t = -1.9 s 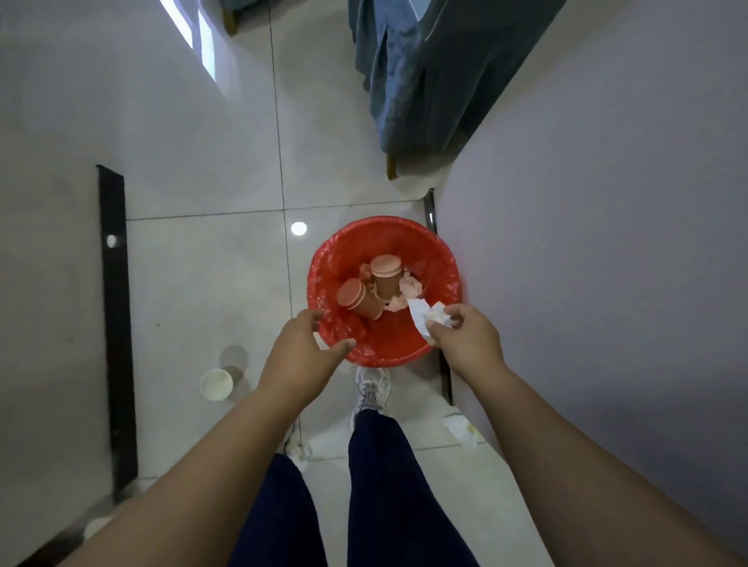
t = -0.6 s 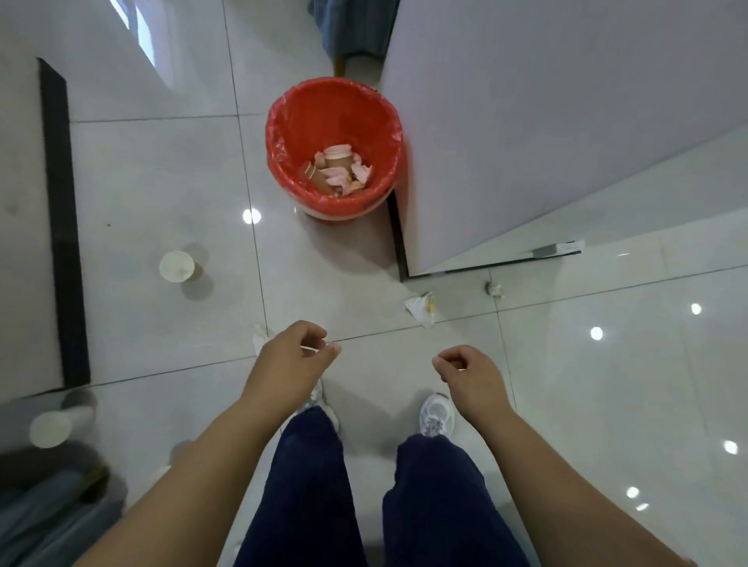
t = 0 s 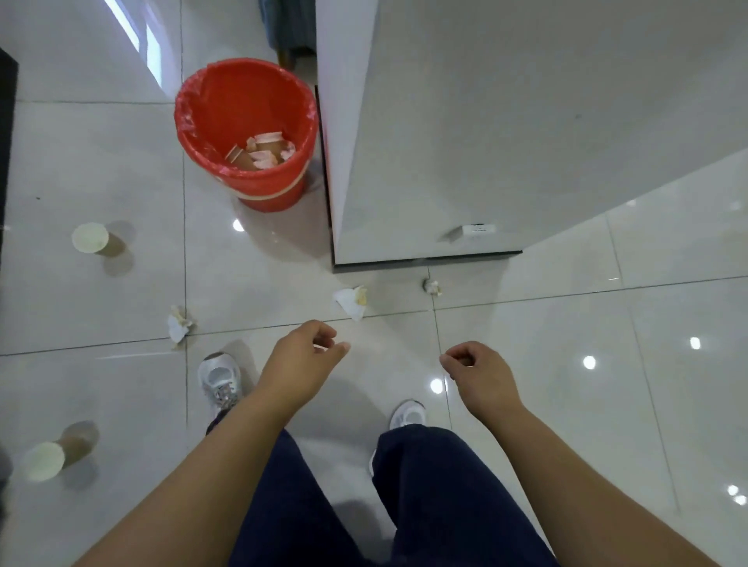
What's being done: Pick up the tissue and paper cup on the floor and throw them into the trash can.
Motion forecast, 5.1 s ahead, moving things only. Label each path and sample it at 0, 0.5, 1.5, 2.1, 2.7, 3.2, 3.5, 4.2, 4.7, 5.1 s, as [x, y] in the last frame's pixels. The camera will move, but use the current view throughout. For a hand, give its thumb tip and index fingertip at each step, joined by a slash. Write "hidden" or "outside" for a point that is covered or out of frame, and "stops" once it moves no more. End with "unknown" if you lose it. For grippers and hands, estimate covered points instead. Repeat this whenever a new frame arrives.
white tissue with yellow stain: [352, 302] [352, 302] [357, 297] [359, 309] [263, 309] hidden hidden hidden hidden hidden
small balled-up tissue: [432, 286] [432, 286] [432, 286] [403, 291] [312, 292] [235, 305] [219, 311] [102, 318] [56, 382] [60, 389]
crumpled white stained tissue: [179, 325] [179, 325] [179, 325] [179, 325] [179, 325] [174, 320] [183, 320] [127, 361] [61, 455] [81, 452]
left hand: [347, 337]/[337, 331] [369, 336]/[360, 326] [367, 312]/[368, 285] [357, 314]/[359, 302] [264, 310]/[264, 305] [191, 332]/[191, 316] [187, 331]/[186, 321] [109, 367]/[115, 360] [46, 455]/[42, 462] [76, 451]/[61, 457]
right hand: [444, 354]/[445, 357] [442, 323]/[443, 325] [422, 300]/[433, 280] [403, 293]/[404, 284] [311, 296]/[309, 288] [228, 304]/[232, 303] [211, 311]/[216, 309] [100, 321]/[91, 316] [53, 386]/[38, 386] [56, 392]/[53, 394]

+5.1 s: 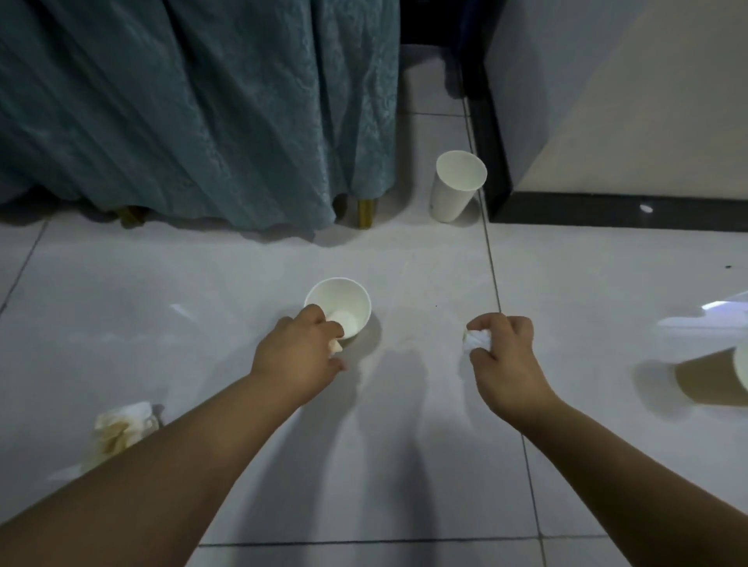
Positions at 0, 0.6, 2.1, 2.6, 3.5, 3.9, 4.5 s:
small balled-up tissue: [477, 340] hidden hidden [452, 375] [340, 388] hidden hidden
crumpled white stained tissue: [335, 347] [522, 339] [481, 377] [339, 382] hidden hidden hidden
brown-stained tissue: [123, 430] [123, 430] [123, 430] [123, 430] [199, 399] [325, 343] [483, 311]
brown paper cup: [715, 376] [715, 376] [545, 379] [518, 348] [518, 348] [439, 309] [555, 319]
brown paper cup: [338, 309] [479, 350] hidden [506, 356] [506, 356] [465, 334] [514, 374]
left hand: [345, 358]/[339, 329] [542, 352]/[500, 329] [477, 385]/[481, 357] [346, 382]/[352, 378] [212, 414]/[213, 369] [326, 353]/[339, 325] [461, 324]/[479, 301]
right hand: [473, 336]/[469, 330] [658, 375]/[690, 362] [534, 419]/[581, 347] [415, 379]/[425, 340] [312, 397]/[320, 365] [434, 332]/[473, 282] [533, 348]/[557, 330]

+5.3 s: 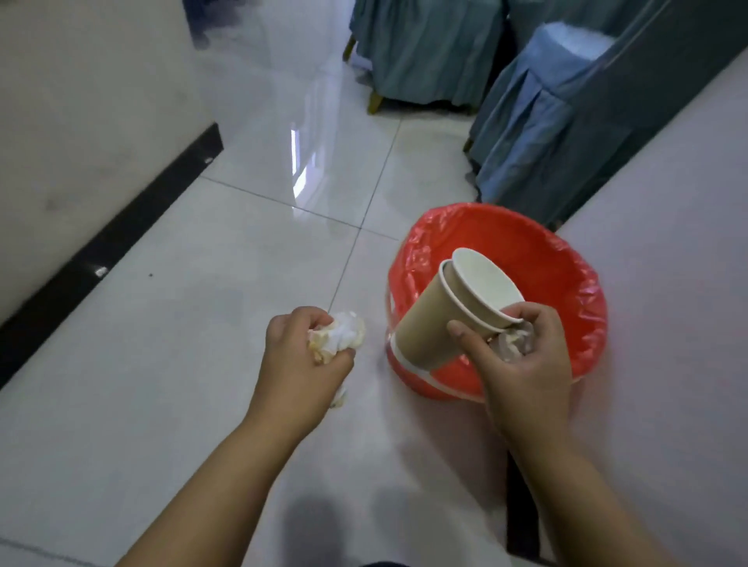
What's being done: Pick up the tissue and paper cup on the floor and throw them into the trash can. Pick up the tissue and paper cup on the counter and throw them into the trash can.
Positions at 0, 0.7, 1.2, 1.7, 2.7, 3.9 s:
small balled-up tissue: [512, 341] [532, 326] hidden hidden hidden hidden
brown-stained tissue: [337, 336] [529, 250] [562, 303] hidden hidden hidden
brown paper cup: [477, 292] [513, 313] [513, 313] hidden hidden hidden
brown paper cup: [438, 324] [503, 327] hidden hidden hidden hidden
left hand: [349, 345]/[334, 323] [521, 265]/[487, 245] [440, 273]/[426, 272] [14, 427]/outside outside outside
right hand: [454, 329]/[500, 318] [544, 307]/[562, 293] [472, 288]/[475, 285] [126, 346]/[135, 342] outside outside

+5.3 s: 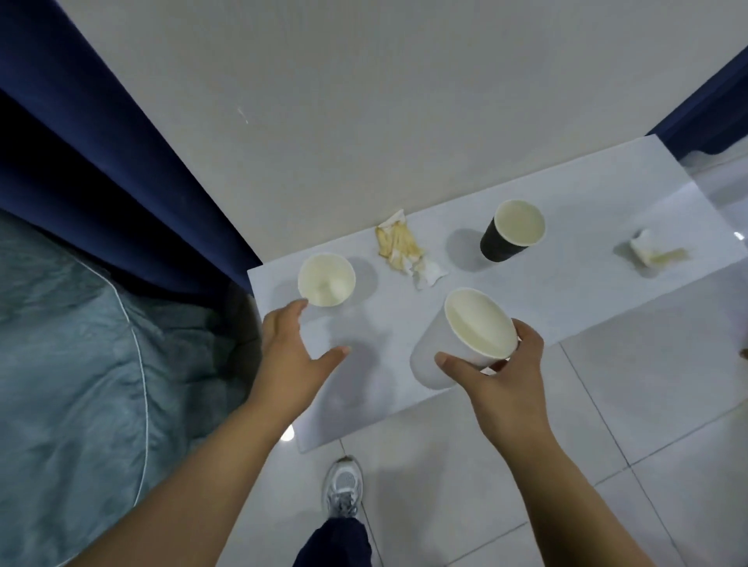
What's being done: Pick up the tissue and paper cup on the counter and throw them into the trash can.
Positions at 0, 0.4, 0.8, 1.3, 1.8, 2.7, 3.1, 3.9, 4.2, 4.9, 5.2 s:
white paper cup: [465, 337] [483, 278] [564, 206] [531, 211] [529, 198] [527, 179] [527, 195] [541, 201] [517, 231] [558, 257] [638, 272]
white paper cup: [327, 281] [330, 281] [395, 248] [453, 196] [549, 198] [566, 178] [575, 176] [543, 194] [520, 221] [563, 249] [646, 264]
black paper cup: [512, 230] [512, 230] [512, 230] [512, 230] [512, 230] [502, 198] [501, 208] [518, 235] [502, 264] [533, 288] [603, 297]
large yellow-soaked tissue: [406, 249] [406, 249] [406, 249] [406, 249] [406, 249] [406, 249] [406, 249] [406, 249] [402, 244] [456, 262] [536, 260]
left hand: [348, 346]/[308, 298] [362, 291]/[308, 246] [442, 248]/[385, 202] [505, 198]/[449, 144] [590, 215]/[537, 149] [510, 221]/[496, 185] [495, 220]/[483, 189] [498, 248]/[481, 214] [438, 269]/[413, 219] [467, 260]/[466, 243] [560, 254]/[565, 250]
right hand: [441, 357]/[501, 314] [464, 297]/[511, 261] [533, 231]/[596, 190] [515, 237]/[565, 195] [548, 248]/[605, 219] [564, 190]/[577, 181] [600, 176]/[596, 184] [527, 213]/[560, 182] [502, 239]/[555, 206] [540, 261]/[597, 243] [623, 273]/[686, 262]

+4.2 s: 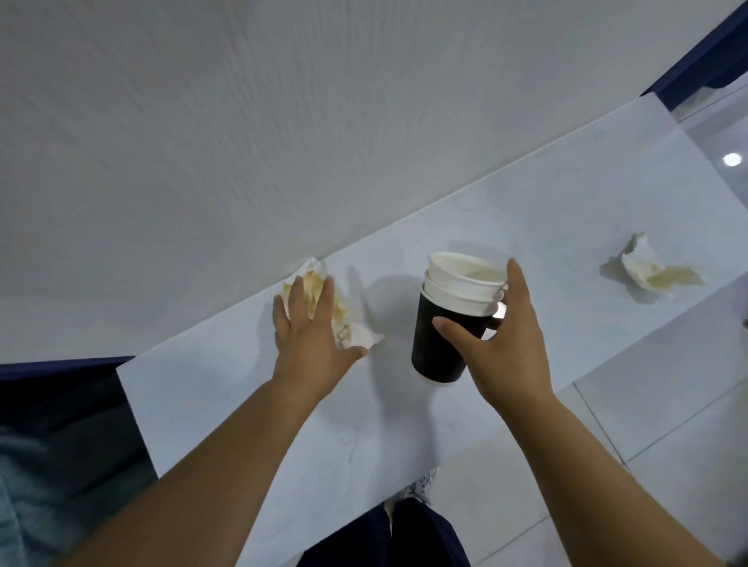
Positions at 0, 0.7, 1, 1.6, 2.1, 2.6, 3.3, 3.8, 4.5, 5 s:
white paper cup: [459, 298] [519, 335] [634, 354] outside outside outside outside outside outside hidden
white paper cup: [465, 276] [532, 316] [661, 336] outside outside outside outside outside outside hidden
black paper cup: [445, 339] [489, 373] [588, 383] outside outside outside outside outside outside hidden
large yellow-soaked tissue: [320, 302] [393, 322] [500, 320] hidden hidden hidden hidden hidden hidden hidden
white tissue with tan stain: [654, 268] [654, 268] [654, 268] [674, 275] [644, 312] outside outside outside hidden hidden
left hand: [365, 343]/[323, 275] [399, 332]/[397, 304] [523, 323]/[531, 315] [686, 273]/[728, 228] [659, 299]/[658, 301] outside outside outside outside unknown
right hand: [436, 319]/[512, 256] [492, 350]/[574, 306] [613, 364]/[706, 333] outside outside outside outside outside outside unknown

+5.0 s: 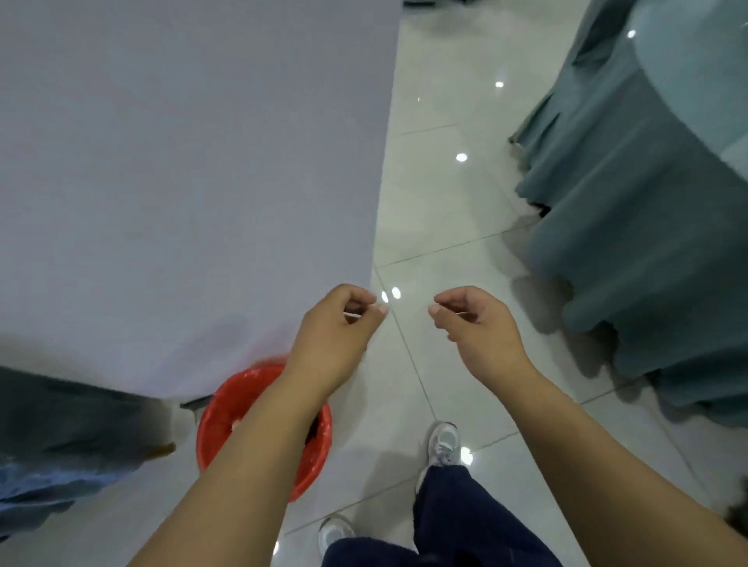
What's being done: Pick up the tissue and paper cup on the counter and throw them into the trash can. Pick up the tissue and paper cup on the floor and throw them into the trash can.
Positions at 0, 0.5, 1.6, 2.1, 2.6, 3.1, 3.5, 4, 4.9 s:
left hand: [383, 301]/[379, 302] [658, 85]/[647, 88] outside outside outside outside outside outside outside
right hand: [431, 304]/[433, 300] [689, 101]/[684, 102] outside outside outside outside outside outside outside

